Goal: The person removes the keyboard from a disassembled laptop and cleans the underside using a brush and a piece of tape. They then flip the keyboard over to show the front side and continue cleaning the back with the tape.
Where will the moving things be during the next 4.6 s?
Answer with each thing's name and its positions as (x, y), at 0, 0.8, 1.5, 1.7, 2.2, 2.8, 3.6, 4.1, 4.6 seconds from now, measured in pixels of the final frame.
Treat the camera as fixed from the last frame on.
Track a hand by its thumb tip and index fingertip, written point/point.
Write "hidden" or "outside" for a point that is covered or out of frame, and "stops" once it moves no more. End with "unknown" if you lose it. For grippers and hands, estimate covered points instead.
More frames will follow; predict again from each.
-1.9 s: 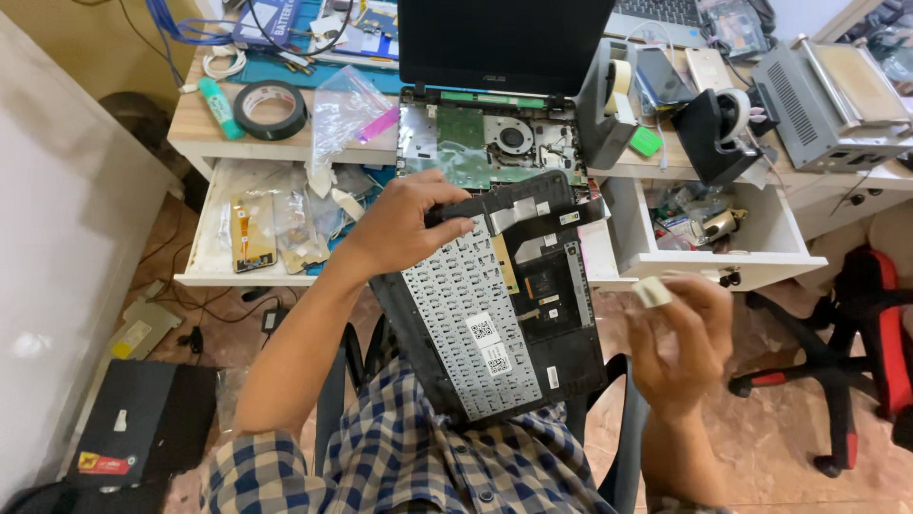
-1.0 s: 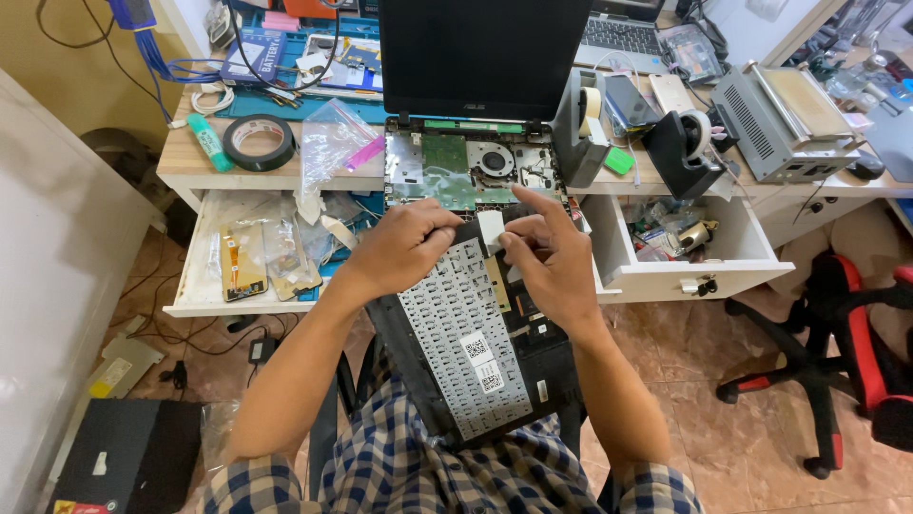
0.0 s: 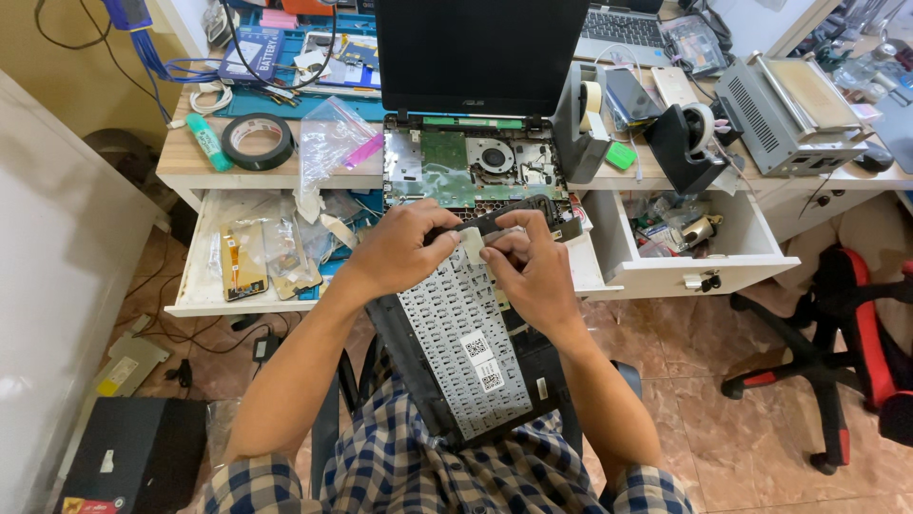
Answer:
piece of masking tape: (472, 244) (466, 242) (454, 243) (459, 244) (457, 238) (454, 239) (473, 246) (471, 242) (464, 244)
left hand: (455, 239)/(468, 237) (459, 247)/(457, 244) (444, 247)/(442, 248) (448, 246)/(445, 248) (467, 254)/(445, 249) (469, 256)/(440, 251) (471, 261)/(457, 250) (471, 258)/(457, 248) (467, 259)/(450, 255)
right hand: (491, 258)/(500, 231) (489, 255)/(503, 209) (550, 262)/(582, 223) (506, 267)/(506, 234) (496, 263)/(504, 261) (480, 284)/(483, 254) (501, 243)/(499, 204) (487, 262)/(473, 230) (483, 251)/(462, 233)

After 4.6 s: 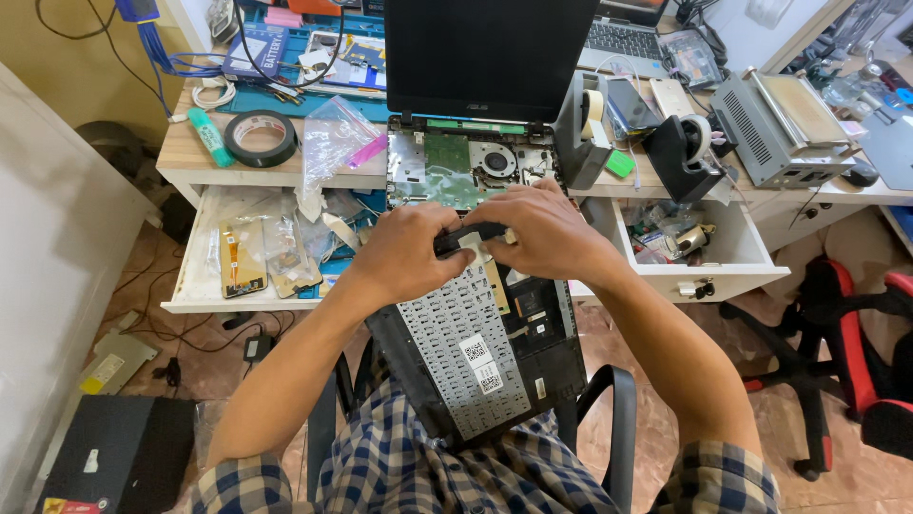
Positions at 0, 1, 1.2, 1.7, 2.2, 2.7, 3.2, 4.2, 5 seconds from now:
right hand: (489, 253)/(468, 235) (489, 256)/(472, 239) (488, 253)/(471, 237) (480, 251)/(467, 236) (478, 245)/(470, 232) (469, 250)/(473, 239) (476, 246)/(473, 244) (483, 251)/(490, 244) (482, 245)/(488, 230)

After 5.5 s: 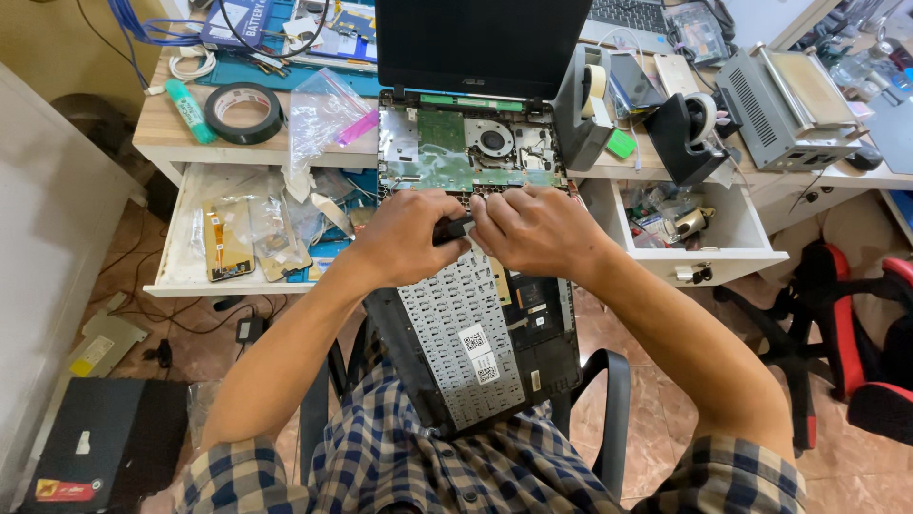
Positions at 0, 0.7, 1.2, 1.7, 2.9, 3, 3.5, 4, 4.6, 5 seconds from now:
laptop keyboard top case: (474, 311) (476, 314) (474, 315) (477, 312) (472, 305) (472, 307) (471, 306) (469, 305) (469, 278) (486, 332)
piece of masking tape: (472, 236) (478, 243) (478, 243) (478, 243) (462, 241) (462, 243) (453, 238) (447, 236) (421, 217) (406, 299)
left hand: (468, 251)/(465, 241) (469, 253)/(468, 243) (470, 253)/(468, 242) (469, 251)/(471, 238) (457, 228)/(458, 233) (463, 228)/(459, 237) (461, 235)/(457, 240) (459, 246)/(450, 242) (428, 237)/(426, 231) (430, 315)/(432, 292)
right hand: (475, 237)/(481, 215) (478, 234)/(481, 225) (476, 240)/(494, 232) (488, 234)/(497, 231) (532, 293)/(552, 241) (530, 298)/(552, 246) (526, 300)/(547, 249) (521, 298)/(545, 246) (519, 270)/(542, 216) (499, 294)/(492, 251)

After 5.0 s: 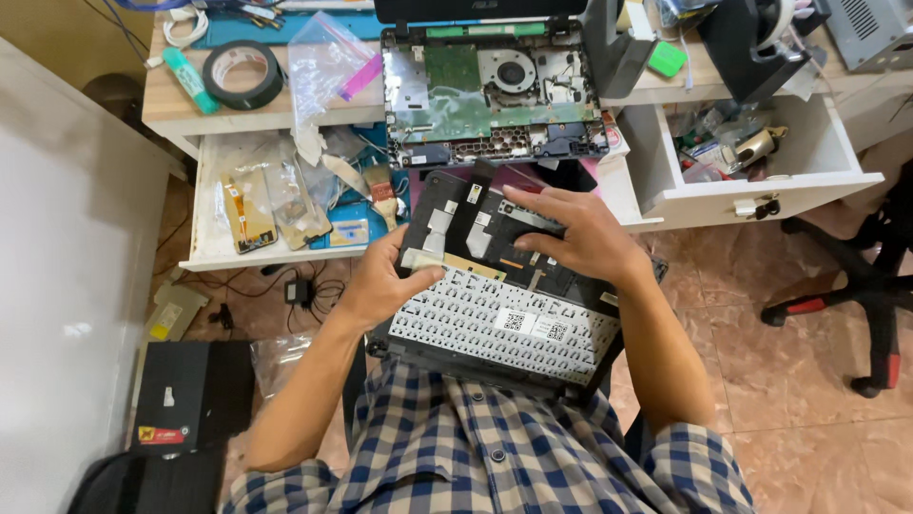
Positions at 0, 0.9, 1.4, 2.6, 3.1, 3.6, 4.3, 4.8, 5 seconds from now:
laptop keyboard top case: (506, 290) (494, 299) (495, 303) (489, 303) (486, 308) (495, 312) stops
piece of masking tape: (419, 260) (401, 284) (399, 289) (388, 294) (391, 297) stops
left hand: (446, 275)/(446, 250) (424, 293)/(424, 272) (422, 295)/(425, 272) (419, 288)/(415, 271) (424, 299)/(414, 276) (427, 306)/(418, 283) (433, 308)/(420, 277) stops
right hand: (520, 247)/(508, 201) (450, 300)/(453, 290) (453, 302)/(441, 305) (454, 325)/(450, 305) (438, 352)/(451, 307) (457, 314)/(476, 205) (456, 320)/(465, 217) (448, 317)/(461, 214) (446, 318)/(461, 219)

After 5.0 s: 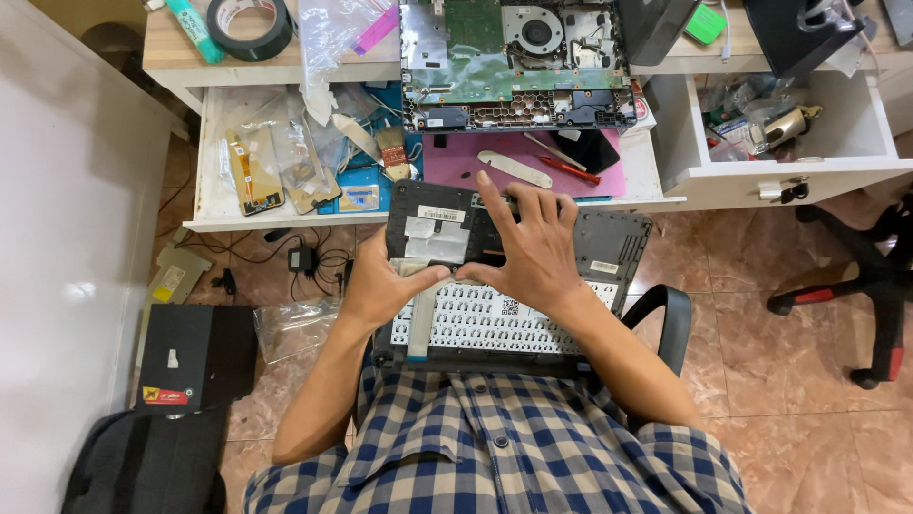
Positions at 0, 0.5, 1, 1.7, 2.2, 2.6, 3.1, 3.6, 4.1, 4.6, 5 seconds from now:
laptop keyboard top case: (508, 281) (506, 278) (502, 278) (502, 282) (507, 282) (506, 279) (543, 286) (549, 284) (549, 276) (544, 268) (513, 278)
left hand: (447, 276)/(430, 241) (445, 273)/(431, 238) (442, 275)/(432, 241) (442, 278)/(432, 241) (440, 277)/(432, 241) (435, 285)/(422, 240) (377, 303)/(370, 305) (379, 349)/(364, 308) (387, 324)/(393, 290) (307, 232)/(287, 185) (316, 227)/(292, 179)
right hand: (457, 289)/(479, 185) (466, 287)/(476, 185) (456, 279)/(462, 196) (471, 290)/(477, 187) (478, 293)/(483, 187) (612, 274)/(637, 232) (822, 390)/(789, 372) (810, 369)/(798, 366) (795, 370)/(778, 359) (776, 357)/(763, 342) (730, 353)/(723, 334)

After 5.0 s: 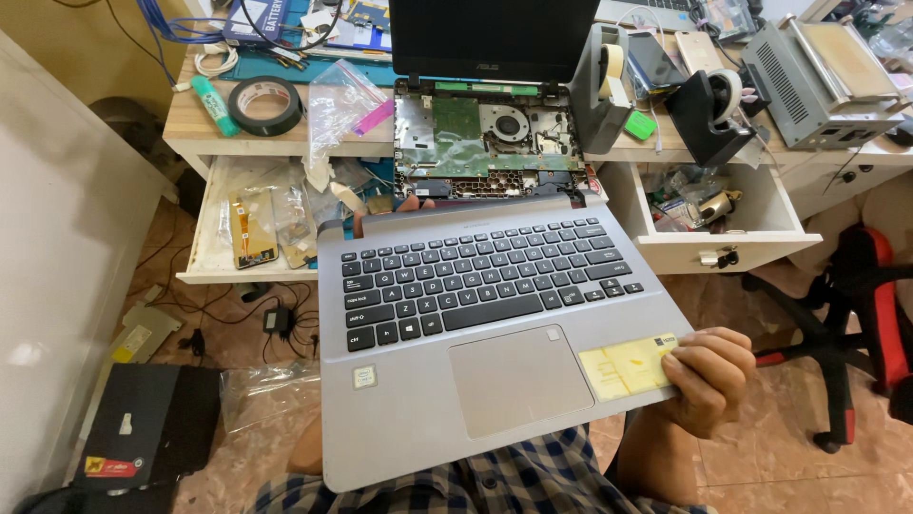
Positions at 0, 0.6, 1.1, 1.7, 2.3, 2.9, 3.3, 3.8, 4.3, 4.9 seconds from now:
laptop keyboard top case: (496, 324) (474, 329) (479, 327) (474, 322) (471, 327) (454, 238) (455, 226) (450, 243) (493, 275) (482, 316)
piece of masking tape: hidden hidden hidden hidden hidden (406, 176) (433, 141) (439, 161) (433, 212) (403, 289)
left hand: (322, 278)/(303, 237) (319, 283)/(305, 251) (311, 284)/(295, 247) (315, 288)/(299, 242) (334, 285)/(314, 214) (429, 278)/(318, 236) (397, 270)/(329, 232) (391, 284)/(334, 252) (299, 255)/(387, 224) (423, 303)/(427, 292)
right hand: (679, 388)/(673, 373) (649, 385)/(647, 376) (652, 372)/(646, 364) (621, 321)/(616, 330) (599, 313)/(599, 325) (570, 328)/(606, 312) (553, 318)/(584, 276) (546, 307)/(562, 274) (581, 278)/(586, 233) (550, 295)/(544, 261)

